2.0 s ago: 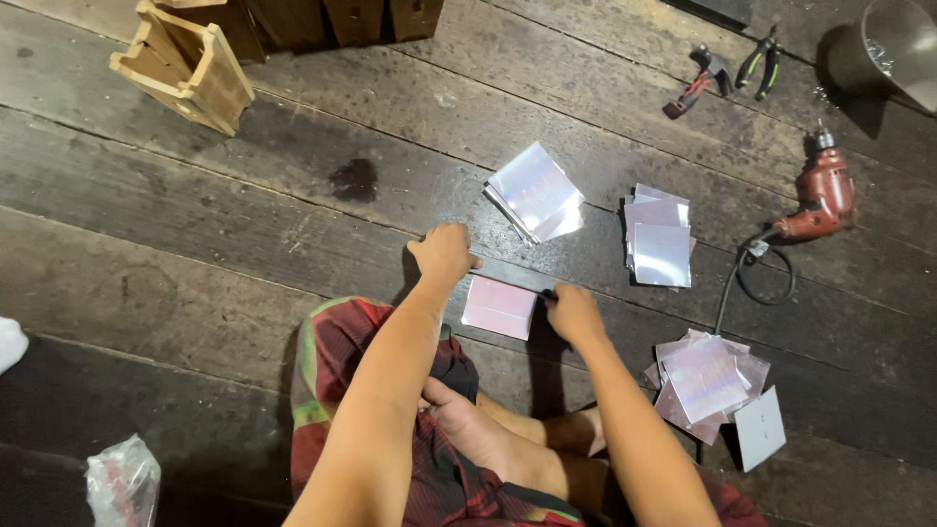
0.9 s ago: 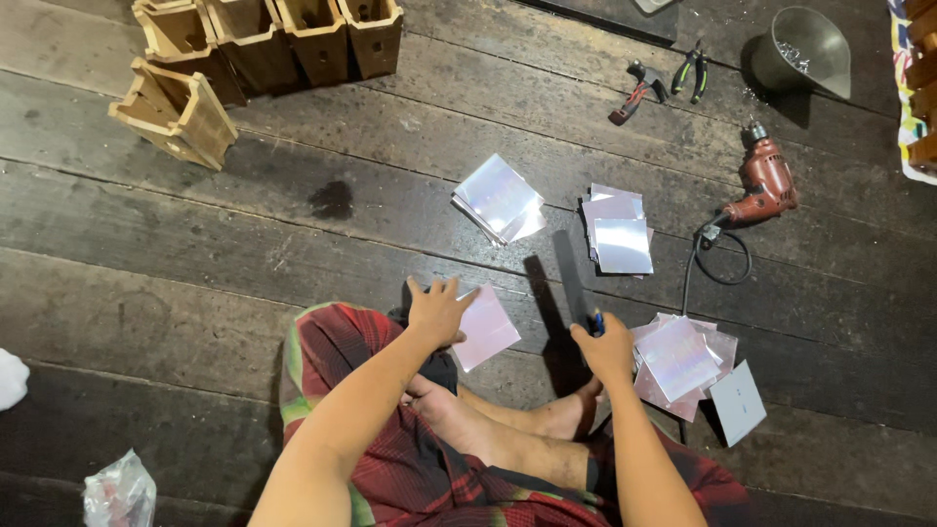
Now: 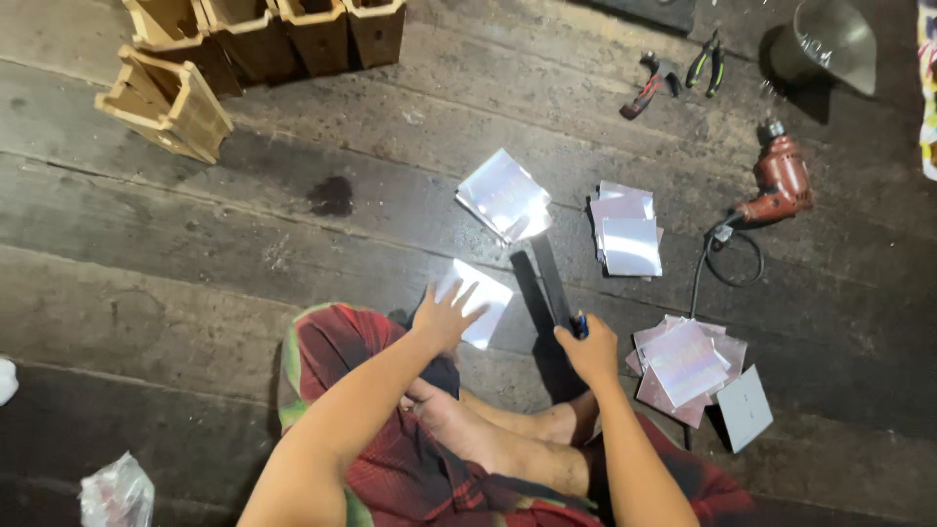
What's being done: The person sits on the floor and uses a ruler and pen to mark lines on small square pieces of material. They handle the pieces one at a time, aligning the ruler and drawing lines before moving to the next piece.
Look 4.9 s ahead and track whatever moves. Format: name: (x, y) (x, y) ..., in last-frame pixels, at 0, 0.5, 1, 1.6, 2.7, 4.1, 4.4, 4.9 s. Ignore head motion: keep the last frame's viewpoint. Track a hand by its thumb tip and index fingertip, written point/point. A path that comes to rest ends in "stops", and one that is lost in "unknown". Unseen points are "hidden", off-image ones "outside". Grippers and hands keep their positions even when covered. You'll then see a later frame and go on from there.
steel ruler: (552, 285) (534, 273) (484, 280) (473, 274) (485, 272) (487, 272) (474, 271) (438, 234)
blue and black pen: (581, 325) (567, 312) (527, 302) (511, 273) (455, 277) (537, 301) (552, 307) (487, 298)
left hand: (456, 350)/(484, 310) (496, 333)/(487, 283) (470, 319)/(445, 273) (473, 320)/(444, 262) (429, 255)/(432, 251) (441, 261)/(441, 249) (438, 279)/(437, 257) (416, 265)/(396, 257)
right hand: (557, 330)/(575, 329) (547, 315)/(563, 311) (521, 310)/(527, 290) (505, 292)/(502, 278) (462, 280)/(460, 284) (533, 304)/(539, 301) (533, 315)/(559, 297) (473, 334)/(484, 268)

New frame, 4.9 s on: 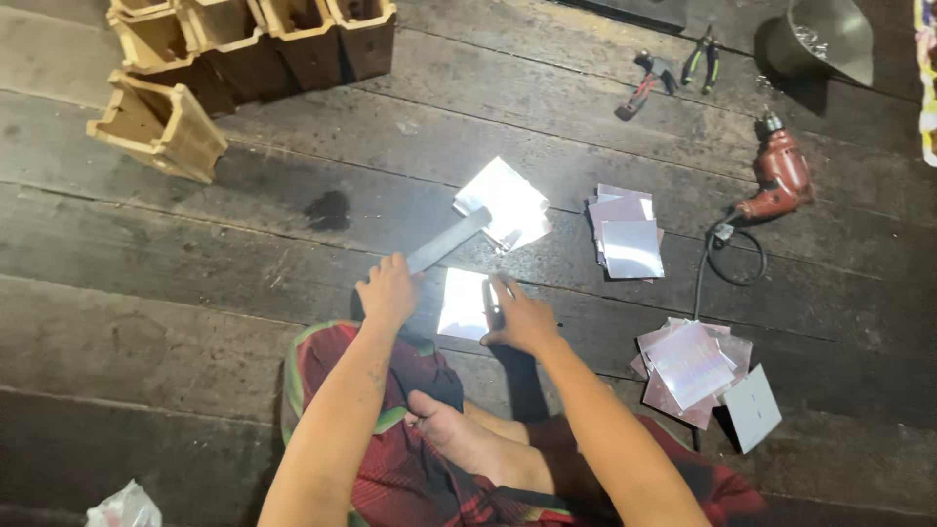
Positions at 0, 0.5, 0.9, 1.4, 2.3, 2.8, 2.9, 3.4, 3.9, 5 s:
steel ruler: (441, 244) (431, 234) (417, 201) (446, 188) (435, 198) (435, 198) (435, 198) (439, 194) (444, 243) (463, 287)
blue and black pen: (493, 307) (509, 323) (514, 318) (681, 358) (704, 365) (567, 337) (540, 331) (539, 328) (532, 332) (512, 298)
shiny pink square sheet: (470, 305) (478, 316) (483, 317) (620, 323) (692, 356) stops
shiny pink square sheet: (498, 199) (498, 199) (498, 199) (498, 199) (486, 222) (470, 307) (466, 306) (461, 301) (459, 302) (465, 309)
shiny silver square sheet: hidden hidden hidden hidden (526, 216) (526, 216) (526, 216) (526, 216) (523, 252) (553, 215)
left hand: (420, 277)/(400, 269) (411, 258)/(388, 255) (403, 238)/(380, 232) (445, 212)/(424, 197) (479, 216)/(460, 199) (452, 311)/(443, 281) (450, 309)/(444, 278) (422, 235)/(411, 206) (406, 273)/(405, 252) (439, 301)/(446, 284)
right hand: (480, 345)/(488, 277) (489, 364)/(509, 302) (499, 358)/(520, 289) (662, 356)/(667, 345) (682, 356)/(700, 347) (477, 353)/(482, 297) (473, 350)/(481, 294) (469, 341)/(482, 290) (465, 341)/(481, 292) (506, 305)/(511, 290)

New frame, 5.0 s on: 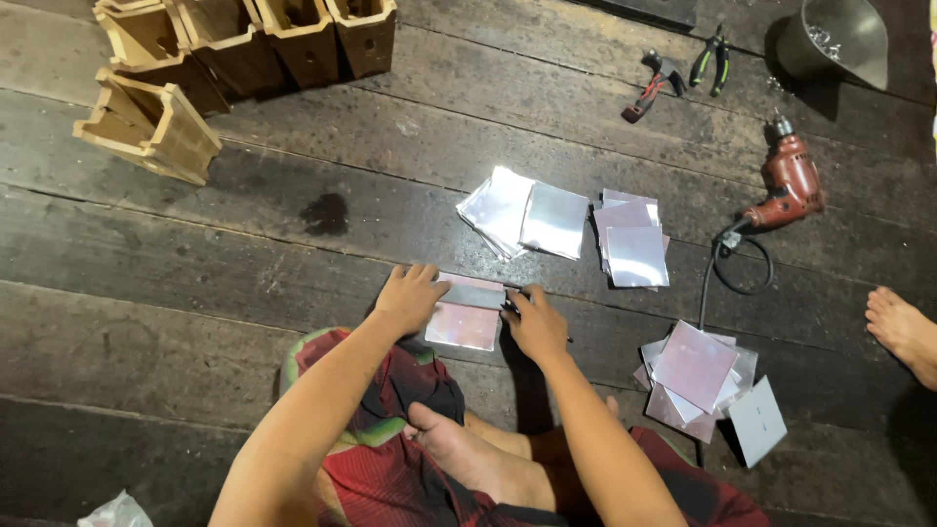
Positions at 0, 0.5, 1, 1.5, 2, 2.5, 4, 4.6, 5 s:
steel ruler: (461, 294) (459, 288) (468, 286) (482, 288) (471, 286) (472, 286) (581, 307) (584, 307) (611, 313)
blue and black pen: (511, 306) (509, 304) (512, 297) (460, 297) (465, 294) (477, 297) (608, 338) (607, 346) (631, 349)
shiny pink square sheet: (466, 312) (466, 312) (466, 312) (466, 312) (466, 312) (466, 312) (470, 314) (478, 338) (500, 317)
left hand: (437, 308)/(444, 290) (443, 325)/(444, 280) (440, 283)/(440, 276) (439, 280)/(433, 270) (436, 278)/(432, 267) (439, 280)/(434, 264) (455, 336)/(456, 288) (467, 371)/(478, 303) (486, 318)/(482, 303)
right hand: (505, 313)/(510, 297) (495, 319)/(506, 295) (500, 304)/(509, 288) (473, 309)/(465, 301) (477, 290)/(474, 299) (485, 305)/(487, 308) (583, 343)/(605, 336) (584, 352)/(602, 348) (608, 349)/(622, 350)

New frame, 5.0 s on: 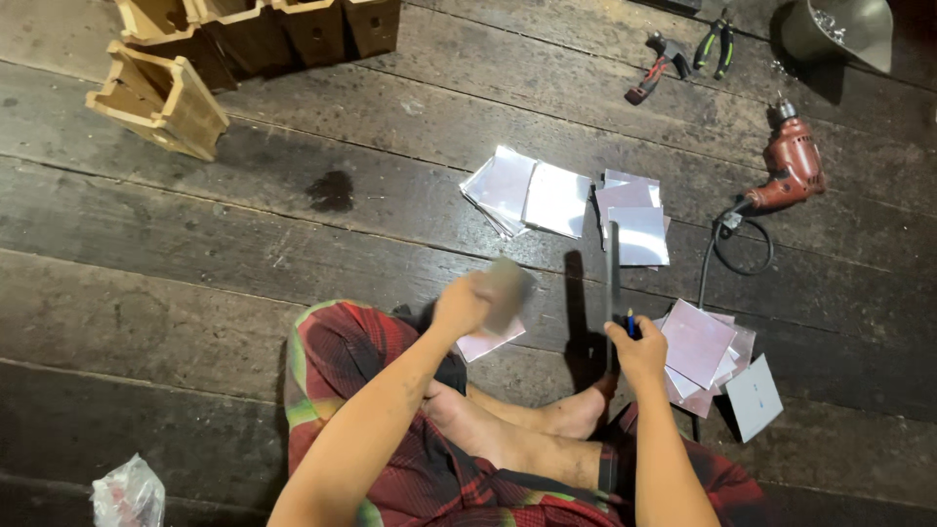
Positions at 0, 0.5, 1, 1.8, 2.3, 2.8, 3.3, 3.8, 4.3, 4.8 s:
steel ruler: (612, 290) (652, 285) (560, 279) (488, 286) (480, 285) (484, 288) (480, 267) (482, 264) (502, 269) (491, 266)
blue and black pen: (631, 325) (661, 334) (590, 316) (528, 305) (511, 282) (521, 281) (513, 267) (521, 266) (464, 274) (497, 273)
shiny pink square sheet: (502, 294) (574, 296) (477, 277) (481, 293) stops
shiny pink square sheet: (490, 337) (624, 307) (656, 297) stops
left hand: (489, 294)/(485, 280) (560, 297)/(548, 290) (462, 299)/(447, 244) (465, 304)/(455, 243) (474, 308)/(458, 268) (468, 312)/(455, 262) (467, 310)/(456, 267) (451, 263)/(446, 253) (449, 263)/(438, 249) (446, 264)/(437, 249)
right hand: (609, 325)/(622, 326) (640, 327)/(649, 331) (564, 323)/(582, 313) (518, 321)/(523, 292) (488, 332)/(498, 278) (507, 303)/(513, 270) (507, 282)/(506, 264) (508, 290)/(508, 263) (479, 275)/(475, 280) (508, 277)/(502, 281)

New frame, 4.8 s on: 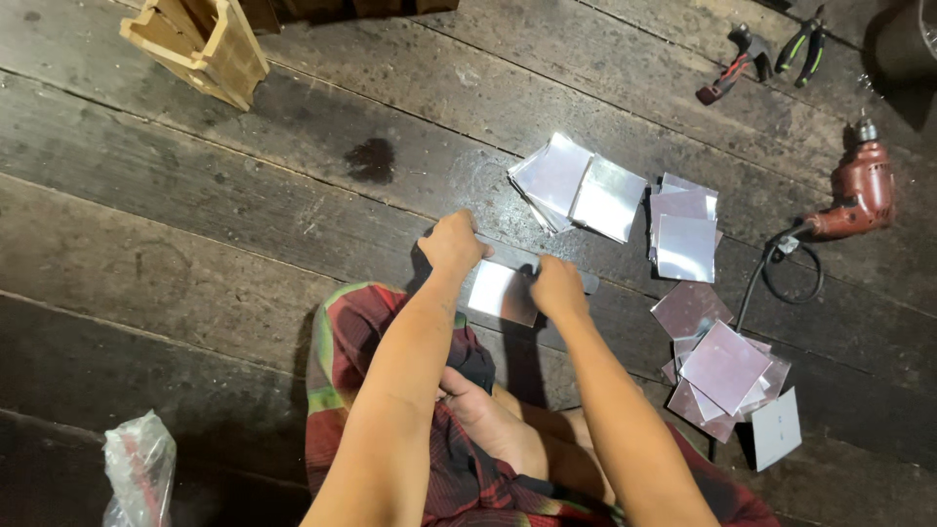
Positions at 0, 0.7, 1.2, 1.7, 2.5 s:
steel ruler: (530, 262) (527, 263) (591, 268) (620, 299) (577, 268)
blue and black pen: (534, 271) (570, 288) (623, 297) (643, 330) (604, 299)
shiny pink square sheet: (505, 288) (505, 288) (512, 285) (511, 307) (513, 283)
left hand: (483, 254)/(475, 237) (480, 252)/(475, 238) (507, 286)/(504, 243) (486, 331)/(507, 284) (513, 323)/(489, 268)
right hand: (547, 277)/(538, 279) (575, 293)/(576, 293) (600, 308)/(620, 294) (615, 334)/(634, 330) (581, 305)/(597, 300)

